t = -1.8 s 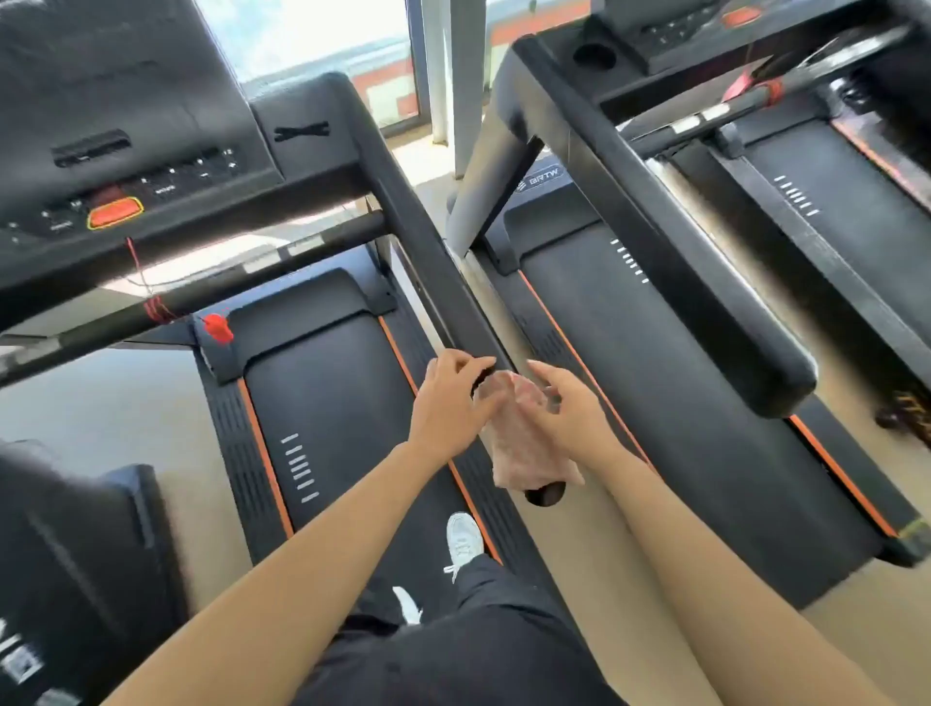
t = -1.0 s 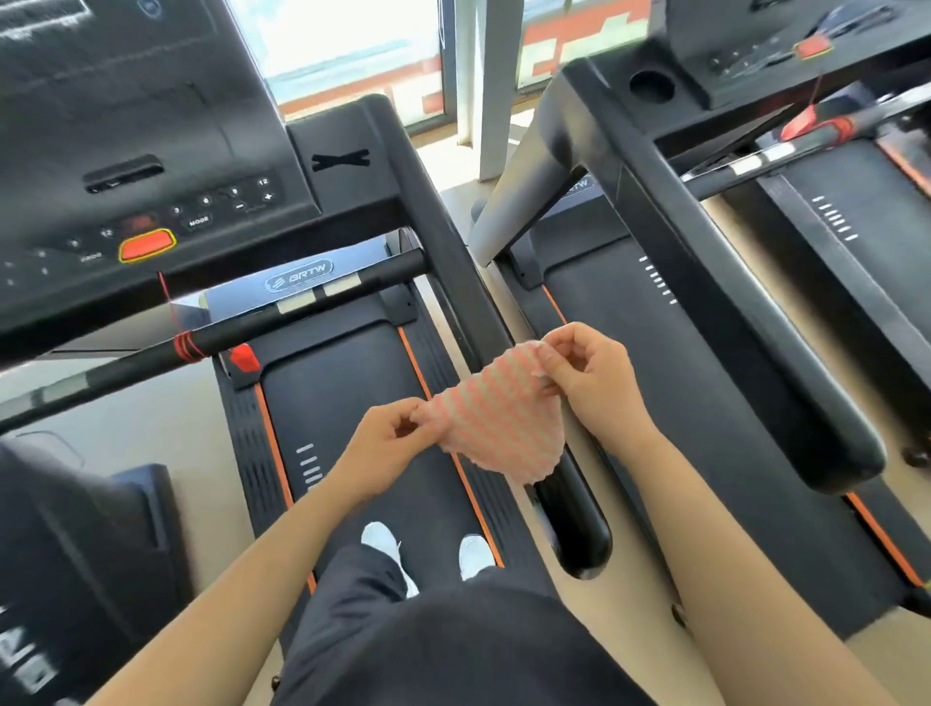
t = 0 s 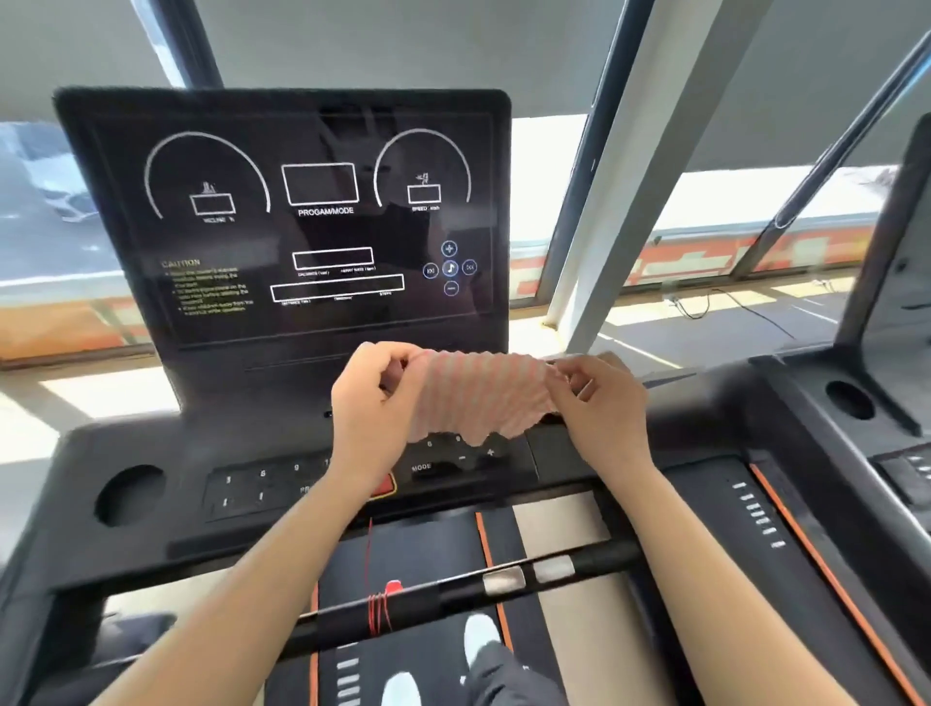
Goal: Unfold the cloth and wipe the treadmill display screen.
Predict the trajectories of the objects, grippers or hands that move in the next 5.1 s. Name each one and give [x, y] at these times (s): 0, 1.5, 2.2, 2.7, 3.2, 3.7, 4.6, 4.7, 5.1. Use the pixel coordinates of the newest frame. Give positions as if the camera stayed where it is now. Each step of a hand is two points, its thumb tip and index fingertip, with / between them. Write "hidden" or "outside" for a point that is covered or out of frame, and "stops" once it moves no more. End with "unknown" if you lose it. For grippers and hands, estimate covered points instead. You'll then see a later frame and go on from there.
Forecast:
pink striped cloth: [477, 393] [463, 280] [451, 150] [454, 133] [440, 196] [420, 302] [363, 125] [360, 127] [342, 202]
left hand: [419, 360]/[426, 364] [497, 298]/[475, 237] [485, 173]/[465, 96] [475, 136]/[490, 94] [488, 256]/[491, 189] [466, 343]/[462, 285] [406, 145]/[388, 79] [402, 142]/[381, 80] [394, 226]/[371, 171]
right hand: [551, 371]/[550, 375] [510, 155]/[507, 128] [516, 114]/[500, 88] [523, 111]/[502, 96] [515, 126]/[505, 100] [504, 140]/[510, 101] [450, 79]/[452, 109] [451, 79]/[452, 108] [448, 76]/[445, 92]

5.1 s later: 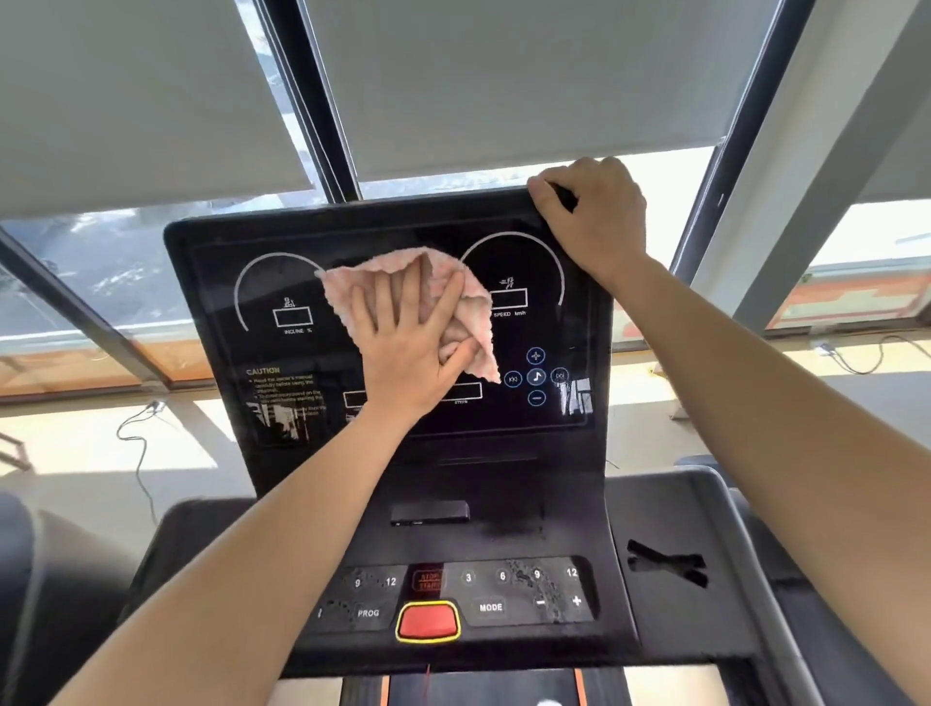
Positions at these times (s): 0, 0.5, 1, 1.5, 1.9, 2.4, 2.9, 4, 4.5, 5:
pink striped cloth: [417, 309] [431, 413] [391, 331] [315, 225] [342, 216] [332, 294] [357, 407] [245, 241] [275, 358] [283, 427]
left hand: [473, 332]/[450, 274] [492, 414]/[431, 375] [464, 322]/[387, 289] [402, 206]/[333, 176] [394, 191]/[356, 175] [394, 282]/[297, 274] [397, 374]/[330, 390] [263, 207]/[196, 196] [284, 338]/[236, 355] [282, 395]/[243, 413]
right hand: [539, 173]/[537, 183] [539, 172]/[541, 177] [541, 174]/[540, 184] [490, 177]/[507, 185] [447, 190]/[488, 205] [449, 190]/[500, 211] [451, 187]/[510, 208] [354, 202]/[359, 195] [353, 199]/[363, 203] [357, 199]/[374, 207]

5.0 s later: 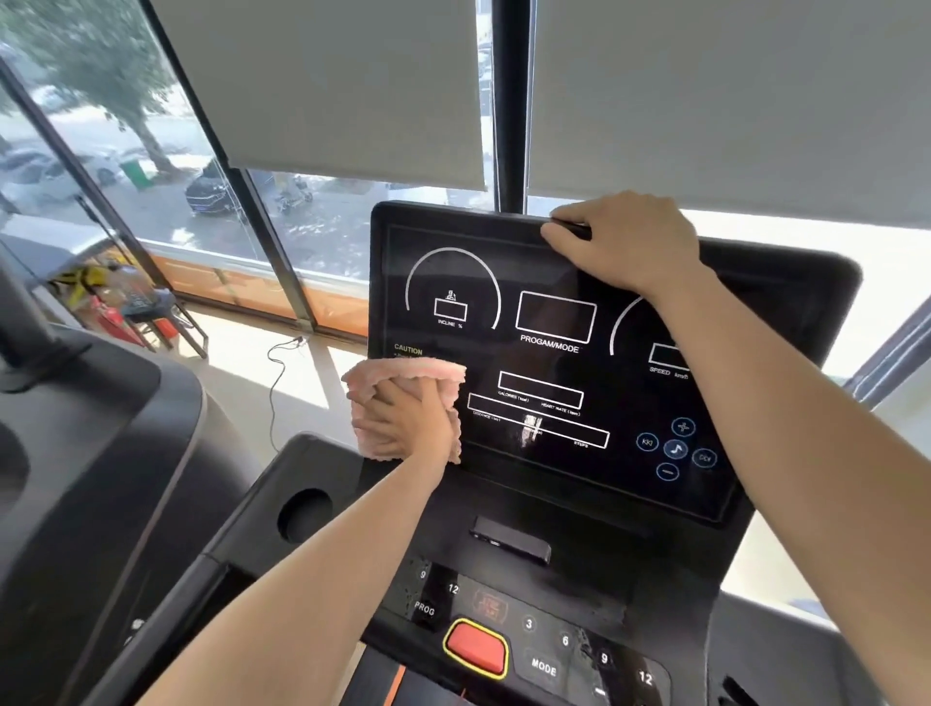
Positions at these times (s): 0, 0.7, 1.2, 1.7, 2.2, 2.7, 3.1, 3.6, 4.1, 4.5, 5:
pink striped cloth: [406, 403] [393, 285] [388, 432] [372, 509] [360, 504] [360, 501] [361, 498] [367, 458] [430, 468] [510, 497] [619, 538]
left hand: [414, 375]/[378, 379] [377, 225]/[390, 243] [378, 371]/[405, 414] [399, 513]/[376, 516] [356, 476]/[369, 468] [354, 517]/[365, 493] [353, 516]/[360, 485] [327, 538]/[335, 514] [324, 547]/[331, 527] [325, 553]/[330, 528] [340, 566]/[326, 531]
right hand: [550, 219]/[560, 229] [545, 221]/[552, 217] [542, 223]/[549, 224] [548, 241]/[564, 212] [366, 519]/[360, 466] [389, 532]/[388, 480] [399, 530]/[378, 488] [358, 492]/[371, 446] [446, 505]/[436, 460] [521, 539]/[525, 493] [618, 578]/[638, 531]

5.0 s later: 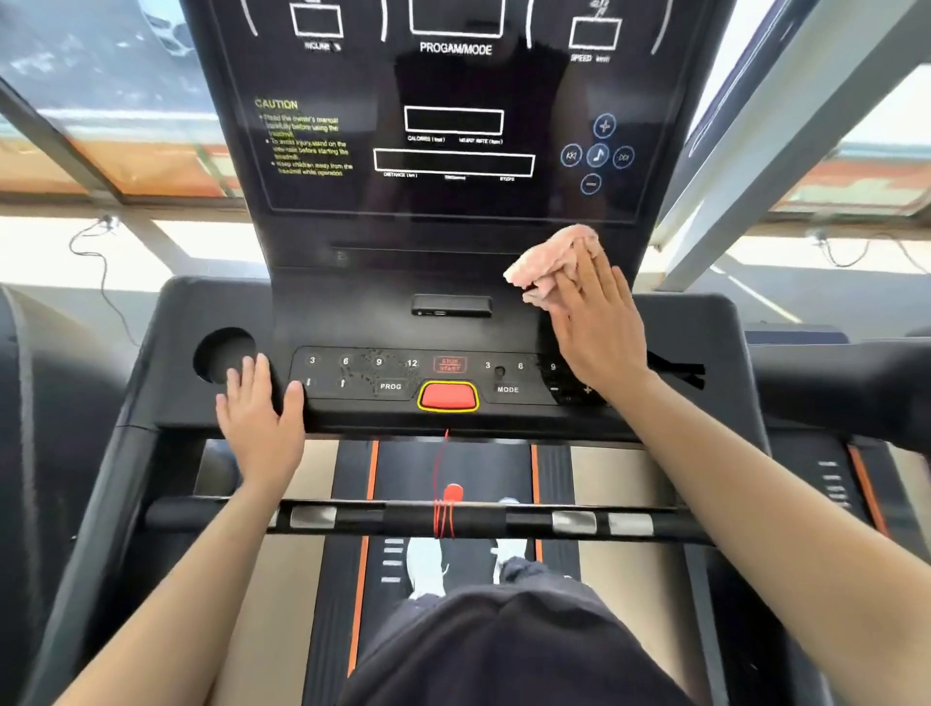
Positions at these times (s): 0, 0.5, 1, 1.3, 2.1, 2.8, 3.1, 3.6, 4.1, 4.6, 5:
pink striped cloth: [553, 265] [592, 319] [517, 309] [483, 302] [305, 326] [350, 351] [434, 347] [581, 358] [599, 409] [469, 379] [405, 372]
left hand: [289, 385]/[257, 362] [310, 393]/[255, 364] [312, 395]/[256, 365] [313, 396]/[257, 366] [309, 404]/[254, 370] [310, 416]/[251, 384] [320, 414]/[252, 385] [319, 415]/[256, 386] [318, 417]/[256, 387] [314, 421]/[252, 387] [299, 428]/[249, 392]
right hand: [557, 297]/[567, 254] [596, 340]/[597, 306] [511, 350]/[506, 304] [484, 343]/[465, 303] [304, 359]/[285, 327] [349, 392]/[341, 355] [427, 384]/[424, 347] [567, 385]/[571, 348] [574, 444]/[583, 402] [460, 416]/[452, 375] [394, 414]/[387, 376]

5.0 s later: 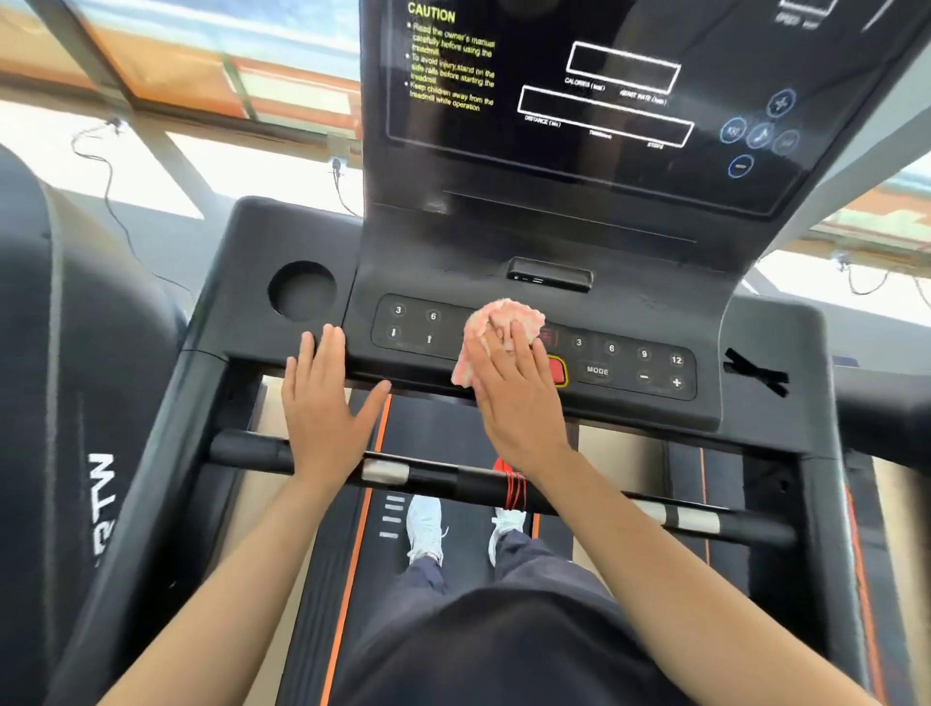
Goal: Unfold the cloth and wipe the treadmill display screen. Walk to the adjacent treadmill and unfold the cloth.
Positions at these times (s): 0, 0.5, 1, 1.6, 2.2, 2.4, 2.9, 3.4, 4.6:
pink striped cloth: [498, 336] [405, 304] [360, 331] [483, 376] [545, 546] [614, 700] outside outside outside
left hand: [378, 379]/[331, 333] [363, 388]/[320, 352] [338, 420]/[302, 370] [349, 433]/[313, 381] [463, 533]/[467, 484] [588, 692]/[592, 638] outside outside outside
right hand: [482, 378]/[475, 338] [388, 353]/[383, 304] [377, 386]/[337, 340] [499, 429]/[469, 386] [558, 547]/[570, 519] [618, 690]/[638, 685] outside outside outside

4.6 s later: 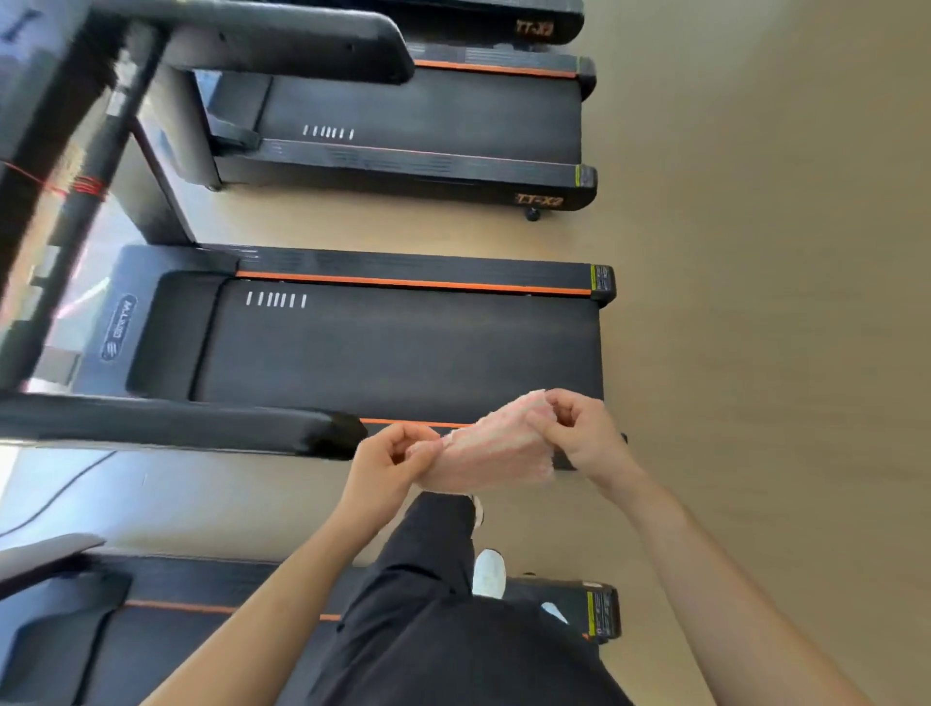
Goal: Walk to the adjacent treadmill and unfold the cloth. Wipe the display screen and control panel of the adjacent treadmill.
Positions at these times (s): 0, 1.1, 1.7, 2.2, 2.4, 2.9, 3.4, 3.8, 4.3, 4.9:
pink striped cloth: [492, 447] [172, 170] outside outside outside outside outside outside outside outside
left hand: [434, 450]/[438, 450] [135, 180]/[148, 177] outside outside outside outside outside outside outside outside
right hand: [531, 416]/[524, 412] [197, 145]/[200, 145] outside outside outside outside outside outside outside outside

